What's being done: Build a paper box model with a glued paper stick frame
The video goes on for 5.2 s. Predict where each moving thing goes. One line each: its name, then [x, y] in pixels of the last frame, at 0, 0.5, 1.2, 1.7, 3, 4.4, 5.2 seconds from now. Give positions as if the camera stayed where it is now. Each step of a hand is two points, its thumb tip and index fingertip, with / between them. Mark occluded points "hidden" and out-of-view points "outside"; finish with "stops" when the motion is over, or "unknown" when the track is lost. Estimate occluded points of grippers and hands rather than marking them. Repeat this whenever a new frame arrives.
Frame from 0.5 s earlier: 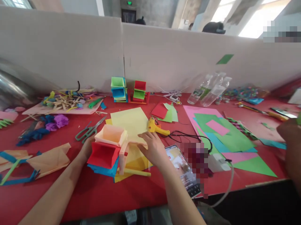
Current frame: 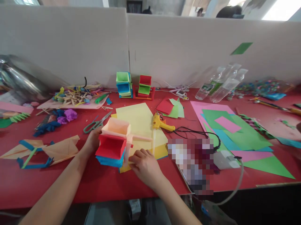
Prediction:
red, blue and peach paper box model with stick frame: [114, 144] [112, 140] [112, 140] [110, 143] [99, 165] [91, 176] [94, 173]
right hand: [131, 163]/[130, 162] [131, 162]/[129, 157] [125, 161]/[128, 161] [125, 164]/[128, 164] [118, 186]/[120, 188] [114, 175]/[116, 162] [109, 171]/[112, 159]

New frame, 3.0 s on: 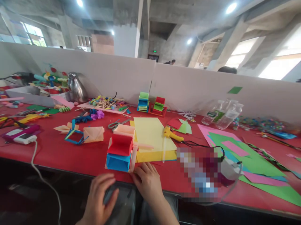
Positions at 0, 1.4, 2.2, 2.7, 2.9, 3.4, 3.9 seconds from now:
left hand: [115, 185]/[115, 175] [116, 150]/[112, 133] [113, 138]/[114, 140] [114, 135]/[111, 142] [113, 134]/[110, 141] [112, 136]/[114, 133] [111, 136]/[114, 135]
right hand: [133, 172]/[135, 174] [139, 150]/[139, 144] [136, 147]/[136, 142] [137, 144]/[135, 143] [139, 145]/[136, 142] [138, 146]/[138, 139] [136, 146]/[137, 142]

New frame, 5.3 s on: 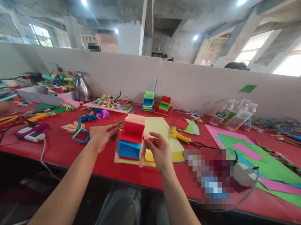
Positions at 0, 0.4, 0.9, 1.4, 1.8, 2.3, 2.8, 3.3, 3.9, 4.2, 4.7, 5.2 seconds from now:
red, blue and peach paper box model with stick frame: [131, 139] [142, 117] [139, 107] [140, 71] [146, 98] [143, 124] [145, 125] stops
left hand: [122, 129]/[121, 127] [132, 109]/[131, 110] [130, 95]/[129, 97] [124, 65]/[126, 66] [136, 89]/[135, 92] [137, 117]/[135, 118] [137, 117]/[134, 121] [140, 121]/[136, 121] stops
right hand: [146, 139]/[149, 135] [155, 116]/[155, 115] [156, 105]/[155, 104] [162, 73]/[162, 71] [160, 98]/[160, 97] [155, 122]/[154, 122] [155, 123]/[156, 122] [154, 126]/[155, 126] [154, 127]/[155, 127] [154, 126]/[155, 126] stops

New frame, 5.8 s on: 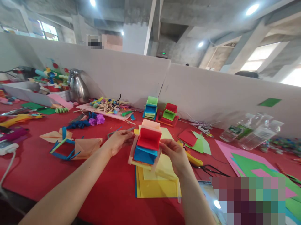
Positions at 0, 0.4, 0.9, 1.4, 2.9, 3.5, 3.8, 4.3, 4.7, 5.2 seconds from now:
red, blue and peach paper box model with stick frame: [147, 145] [146, 145] [147, 146] [143, 147] [138, 148] stops
yellow hot glue gun: [190, 158] [190, 158] [190, 158] [190, 158] [193, 149] [185, 164] [183, 164] [183, 163] [185, 164] [203, 169]
left hand: [136, 135]/[134, 135] [140, 140]/[136, 136] [138, 138]/[136, 139] [138, 137]/[135, 137] [135, 136]/[132, 140] [135, 135]/[133, 142] [133, 134]/[133, 141] [133, 133]/[132, 141] [132, 134]/[132, 141] [131, 134]/[129, 140]
right hand: [160, 143]/[160, 143] [158, 143]/[159, 139] [160, 144]/[159, 139] [163, 153]/[158, 141] [186, 155]/[185, 152] [178, 169]/[176, 178] [174, 168]/[176, 179] [174, 168]/[179, 181] [175, 169]/[180, 182] [194, 169]/[187, 174]

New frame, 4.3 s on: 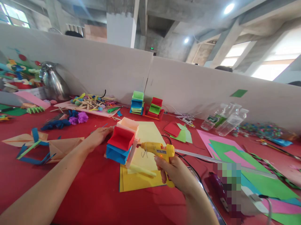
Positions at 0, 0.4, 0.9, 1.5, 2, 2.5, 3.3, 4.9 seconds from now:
yellow hot glue gun: [162, 152] [163, 152] [177, 155] [100, 114] [67, 101] [86, 114] [86, 115] [83, 116]
left hand: [115, 128]/[115, 136] [115, 128]/[116, 136] [114, 128]/[113, 135] [107, 134]/[111, 133] stops
right hand: [155, 157]/[160, 169] [156, 158]/[160, 169] [171, 156]/[166, 162] [106, 125]/[117, 133] [88, 116]/[95, 114] [99, 125]/[107, 123] [100, 126]/[108, 125] [98, 127]/[109, 126]

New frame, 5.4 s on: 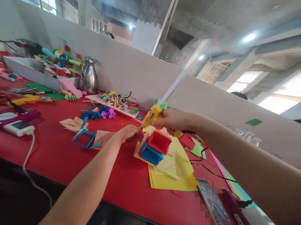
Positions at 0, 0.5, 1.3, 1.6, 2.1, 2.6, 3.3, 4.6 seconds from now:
red, blue and peach paper box model with stick frame: [154, 148] [153, 147] [153, 147] [154, 147] [157, 145] [156, 145] [157, 145] [163, 147]
yellow hot glue gun: [152, 116] [208, 142] [195, 162] stops
left hand: [141, 134]/[143, 135] [143, 134]/[143, 136] [144, 141]/[145, 139] [143, 139]/[144, 137] [151, 135]/[146, 136] [151, 136]/[144, 138] [152, 133]/[145, 134] [155, 135]/[150, 132]
right hand: [152, 125]/[159, 127] [203, 145]/[201, 145] [173, 155]/[171, 150] [171, 156]/[168, 150] [170, 150]/[171, 147] [168, 150]/[169, 148] [172, 150]/[172, 151] [177, 150]/[173, 148]

